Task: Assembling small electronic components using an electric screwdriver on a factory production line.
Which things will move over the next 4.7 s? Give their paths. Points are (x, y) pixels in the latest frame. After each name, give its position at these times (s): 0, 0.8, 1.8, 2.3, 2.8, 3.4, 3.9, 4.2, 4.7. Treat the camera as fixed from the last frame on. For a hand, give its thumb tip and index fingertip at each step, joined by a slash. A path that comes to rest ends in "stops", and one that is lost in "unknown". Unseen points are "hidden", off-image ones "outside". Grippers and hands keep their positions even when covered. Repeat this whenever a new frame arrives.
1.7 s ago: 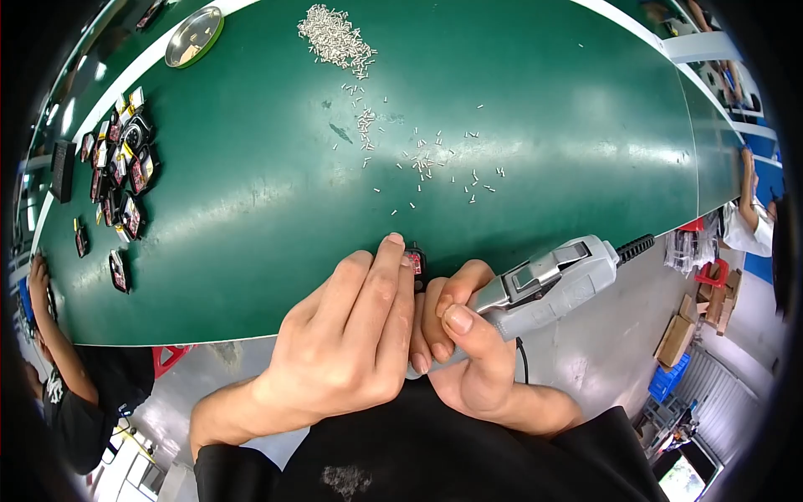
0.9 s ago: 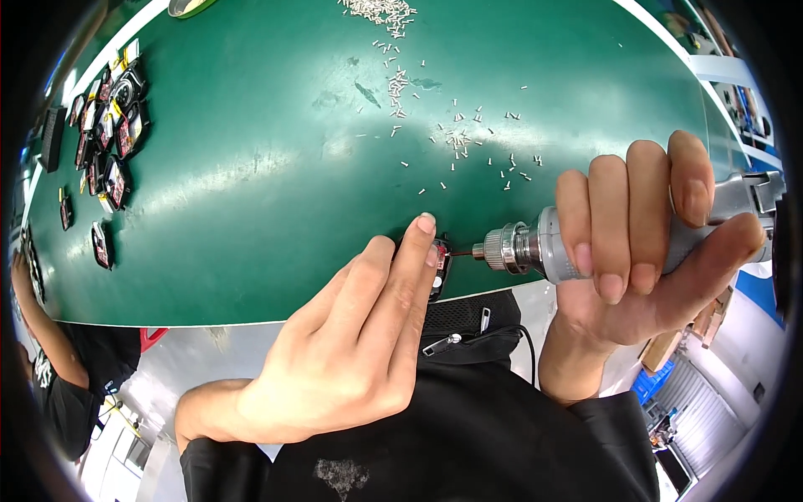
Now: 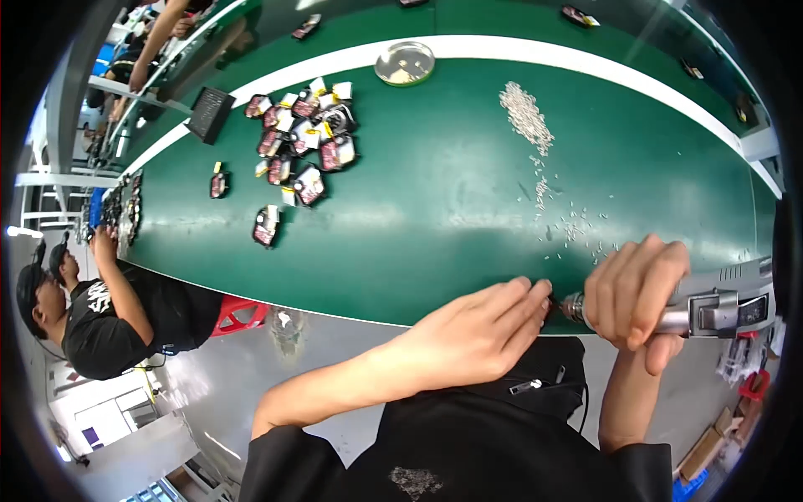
grey electric screwdriver: (671, 314) (666, 301) (680, 314) (682, 316) (680, 318) (658, 302) (637, 302) (641, 306) (648, 296)
black module with red circuit board: (542, 307) (263, 196) stops
black module with red circuit board: hidden hidden hidden hidden hidden hidden (241, 56) (228, 65) (551, 228)
small silver screw: hidden hidden (562, 322) (567, 325) (567, 325) (544, 318) (538, 322) (533, 325) (525, 330)
left hand: (510, 334)/(536, 306) (492, 210)/(514, 187) (555, 312)/(559, 319) (563, 315)/(564, 322) (563, 320)/(559, 323) (330, 119)/(337, 105) (248, 59)/(227, 65) (235, 68)/(222, 65) (474, 255)/(506, 214)
right hand: (652, 383)/(646, 333) (674, 300)/(656, 303) (738, 288)/(723, 297) (741, 291)/(726, 297) (735, 300)/(720, 307) (689, 277)/(675, 287) (646, 292)/(628, 299) (641, 296)/(624, 304) (648, 288)/(633, 296)

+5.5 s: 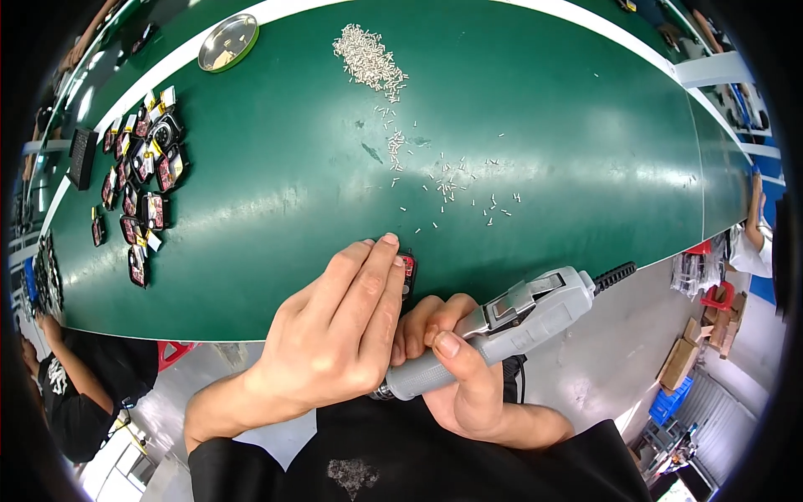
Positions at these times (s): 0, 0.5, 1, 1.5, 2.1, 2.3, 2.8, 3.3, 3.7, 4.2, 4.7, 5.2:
grey electric screwdriver: (496, 329) (512, 320) (556, 246) (544, 245) (598, 279) (655, 279) (593, 258) (604, 251) (604, 261) (620, 288) (611, 286) (611, 269)
black module with red circuit board: (405, 274) (405, 280) (411, 284) (414, 285) (402, 302) (231, 237) (88, 192) stops
small silver screw: hidden hidden hidden hidden hidden hidden hidden hidden hidden (414, 331) (437, 314) (456, 291)
left hand: (367, 301)/(382, 258) (374, 306)/(379, 270) (366, 318)/(386, 275) (381, 309)/(390, 274) (375, 326)/(394, 287) (224, 274)/(201, 230) (311, 184)/(315, 141) (360, 122)/(370, 104) (323, 154)/(316, 148) (401, 290)/(417, 322) (430, 295)/(431, 322) (447, 277)/(450, 288)
right hand: (439, 339)/(438, 339) (487, 333)/(478, 327) (690, 217)/(590, 210) (655, 222)/(560, 226) (598, 385)/(579, 310) (717, 317)/(686, 283) (614, 246)/(590, 251) (615, 248)/(588, 254) (616, 255)/(590, 260) (716, 239)/(694, 257) (714, 250)/(693, 260) (698, 232)/(677, 243)

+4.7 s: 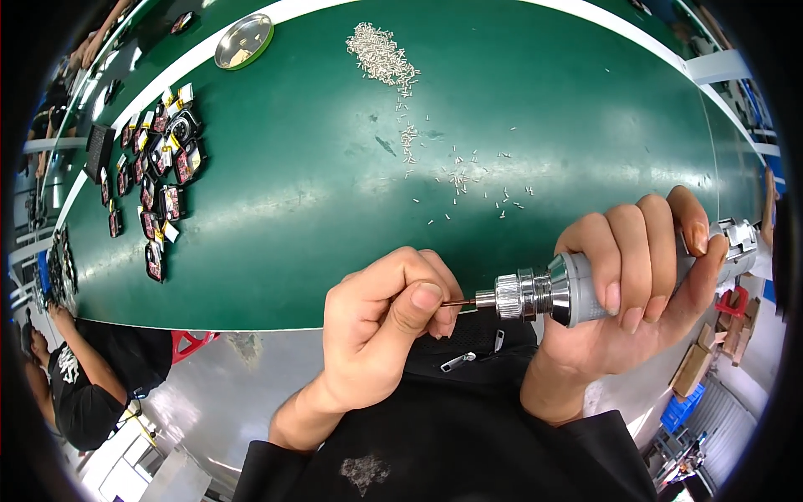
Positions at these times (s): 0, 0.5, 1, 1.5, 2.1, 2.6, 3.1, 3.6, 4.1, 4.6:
grey electric screwdriver: (621, 276) (621, 260) (576, 267) (562, 273) (582, 273) (562, 265) (531, 314) (564, 316) (584, 212) (549, 211)
black module with red circuit board: hidden hidden hidden (104, 107) (138, 65) (388, 242) (423, 264) (436, 280) (438, 276) (434, 270)
small silver screw: (445, 304) (466, 282) (425, 318) hidden hidden (404, 339) (411, 321) (418, 300) (425, 276) hidden
left hand: (438, 284)/(440, 312) (457, 267)/(460, 280) (118, 130)/(129, 152) (111, 104)/(96, 118) (137, 83)/(135, 60) (364, 264)/(379, 217) (390, 283)/(400, 250) (403, 309)/(416, 271) stops
right hand: (725, 239)/(704, 248) (709, 222)/(688, 232) (612, 229)/(592, 244) (578, 251)/(557, 260) (590, 273)/(570, 279) (568, 255)/(556, 261) (498, 308)/(493, 305) (558, 314)/(541, 309) (686, 134)/(587, 146) (653, 108)/(550, 150)

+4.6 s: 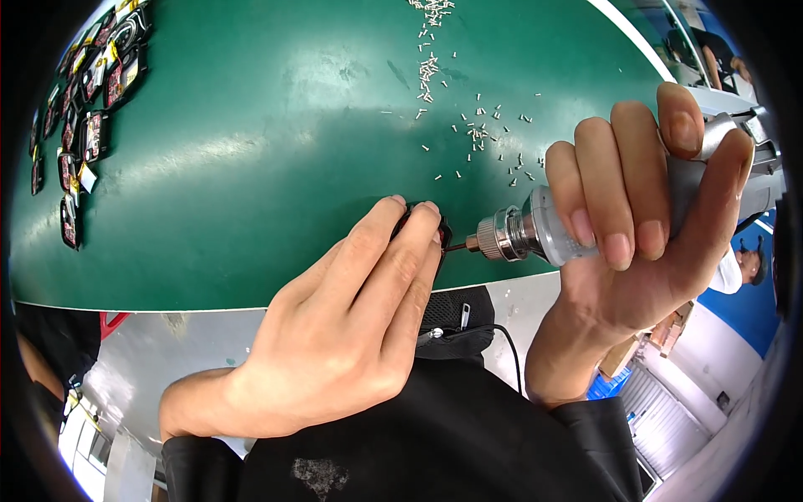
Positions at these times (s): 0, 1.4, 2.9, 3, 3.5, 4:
grey electric screwdriver: (640, 201) (620, 224) (644, 187) (644, 189) (645, 207) (644, 215)
black module with red circuit board: (435, 238) (433, 248) (34, 170) stops
left hand: (390, 278)/(417, 235) (385, 278)/(412, 236) (242, 114)/(252, 46) (282, 117)/(296, 52) (371, 129)/(397, 108) (286, 117)/(287, 125)
right hand: (742, 152)/(686, 149) (752, 189)/(683, 202) (666, 160)/(655, 162) (665, 165)/(655, 167) (661, 186)/(652, 185) (665, 189)/(659, 193)

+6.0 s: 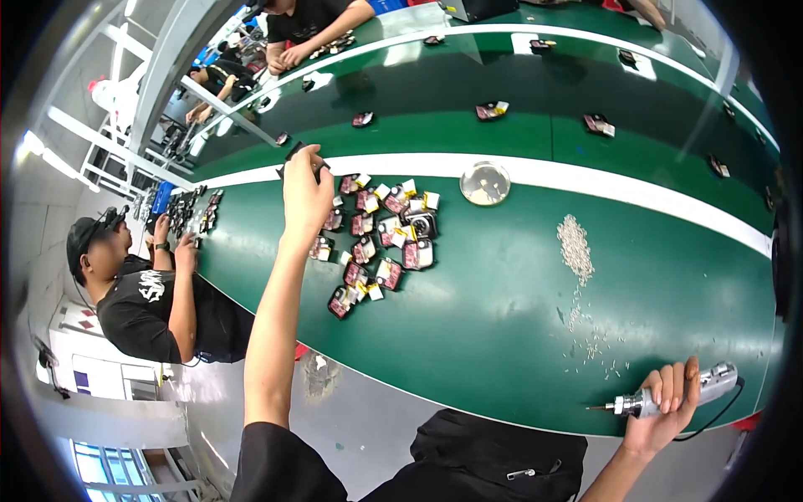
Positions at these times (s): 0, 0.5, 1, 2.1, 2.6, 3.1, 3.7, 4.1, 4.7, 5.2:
grey electric screwdriver: (674, 392) (699, 393) (696, 394) (581, 424) (595, 425) (621, 378) (598, 374) (618, 414) (657, 403) (656, 411)
black module with red circuit board: (282, 138) (277, 145) (272, 141) (535, 371) (534, 391) (536, 394) (537, 394) (524, 397) (312, 251) (312, 251)
left hand: (320, 168)/(315, 147) (288, 152)/(273, 139) (275, 145)/(271, 134) (512, 374)/(527, 355) (506, 405)/(526, 381) (503, 405)/(527, 384) (509, 404)/(529, 383) (500, 411)/(523, 390) (475, 328)/(489, 304) (537, 358)/(559, 341)
right hand: (698, 372)/(692, 375) (701, 385)/(697, 382) (704, 386)/(698, 387) (553, 418)/(553, 417) (580, 430)/(574, 424) (668, 367)/(633, 369) (595, 385)/(599, 377) (594, 468)/(605, 436) (664, 403)/(652, 403) (665, 409)/(653, 413)

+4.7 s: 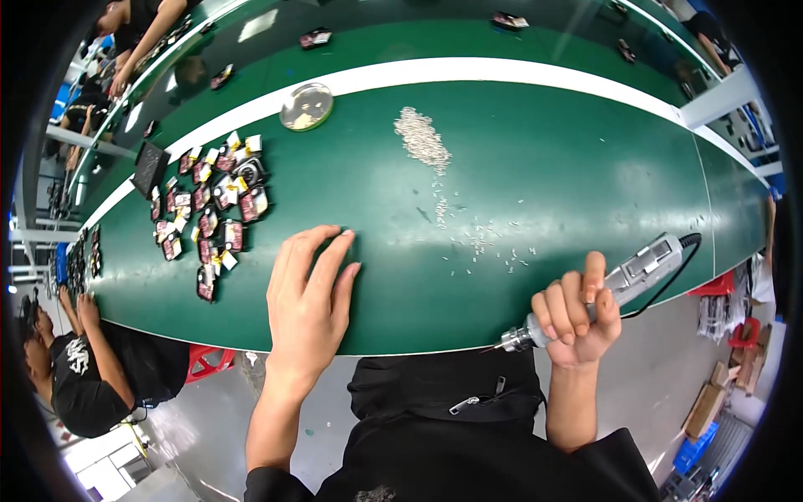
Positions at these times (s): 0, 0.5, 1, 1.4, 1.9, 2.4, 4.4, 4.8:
grey electric screwdriver: (600, 295) (603, 304) (601, 303) (598, 310) (594, 325) (583, 326) hidden (630, 268)
small silver screw: hidden hidden (424, 254) (434, 298) (455, 352) (447, 354) hidden hidden
left hand: (345, 265)/(347, 233) (428, 278)/(447, 252) (408, 269)/(418, 255) (422, 317)/(428, 300) (436, 349)/(445, 351) (438, 350)/(454, 362) (135, 134)/(133, 123) (174, 121)/(176, 101)
right hand: (609, 293)/(593, 296) (614, 300)/(599, 307) (618, 289)/(601, 300) (647, 281)/(626, 294) (680, 286)/(654, 303) (670, 284)/(643, 297) unknown

